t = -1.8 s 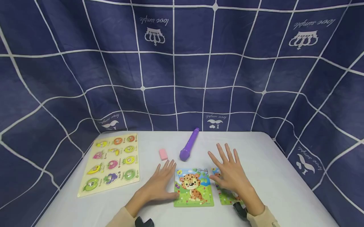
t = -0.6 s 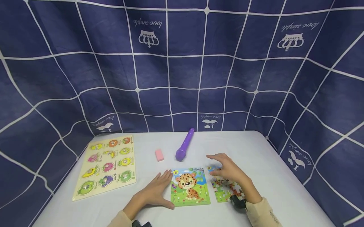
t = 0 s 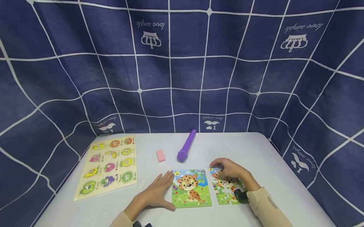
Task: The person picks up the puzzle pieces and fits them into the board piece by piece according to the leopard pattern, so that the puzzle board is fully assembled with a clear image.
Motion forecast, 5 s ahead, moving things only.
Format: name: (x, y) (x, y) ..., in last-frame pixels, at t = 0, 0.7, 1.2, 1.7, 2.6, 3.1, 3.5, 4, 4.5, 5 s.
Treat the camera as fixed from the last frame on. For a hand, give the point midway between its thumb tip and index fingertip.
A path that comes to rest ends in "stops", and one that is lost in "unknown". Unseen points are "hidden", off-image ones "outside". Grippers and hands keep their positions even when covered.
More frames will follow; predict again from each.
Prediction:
puzzle piece with sky and leopard ear: (215, 172) (215, 173) (215, 173) (215, 173) (213, 170) (194, 174) (181, 176) stops
right hand: (212, 175) (215, 176) (215, 177) (214, 176) (212, 173) (193, 178) (182, 180) stops

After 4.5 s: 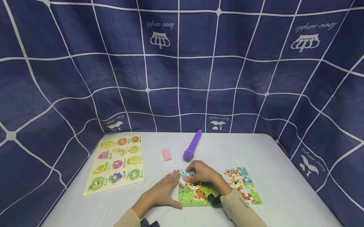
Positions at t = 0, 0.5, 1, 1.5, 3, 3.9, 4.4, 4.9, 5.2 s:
right hand: (185, 180) (185, 179) (185, 178) (186, 179) (220, 176) (234, 176) stops

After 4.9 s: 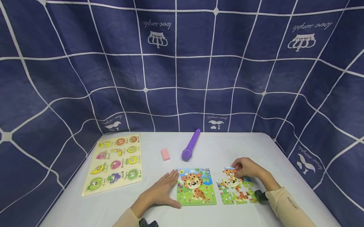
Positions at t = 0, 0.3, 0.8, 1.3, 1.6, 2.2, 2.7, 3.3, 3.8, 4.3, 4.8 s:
puzzle piece with spotted leopard forehead: (229, 172) (229, 171) (229, 170) (229, 170) (228, 170) (221, 170) (205, 173) (194, 174) stops
right hand: (233, 175) (233, 175) (233, 173) (232, 173) (231, 174) (224, 173) (208, 176) (197, 177) stops

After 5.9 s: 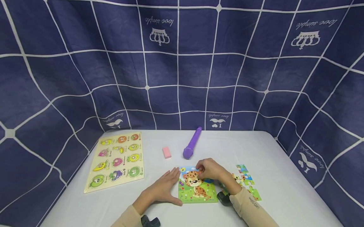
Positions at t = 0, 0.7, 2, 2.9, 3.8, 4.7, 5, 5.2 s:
right hand: (195, 176) (195, 175) (205, 176) (232, 170) (243, 171) stops

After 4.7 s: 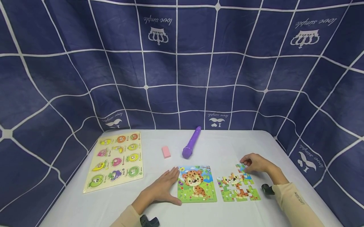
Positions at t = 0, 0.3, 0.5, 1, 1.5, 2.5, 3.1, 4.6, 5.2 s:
blue and green corner puzzle piece: (242, 168) (242, 168) (242, 168) (242, 168) (242, 168) (242, 166) (237, 165) (207, 171) (205, 170)
right hand: (243, 171) (244, 171) (244, 172) (245, 172) (245, 172) (245, 170) (240, 167) (209, 173) (205, 175)

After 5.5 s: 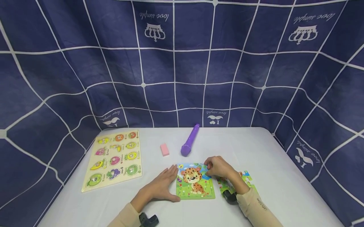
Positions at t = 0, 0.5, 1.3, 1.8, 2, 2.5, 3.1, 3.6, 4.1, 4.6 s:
right hand: (203, 173) (202, 173) (202, 172) (204, 169) (205, 168) (211, 172) (220, 179) (223, 182) stops

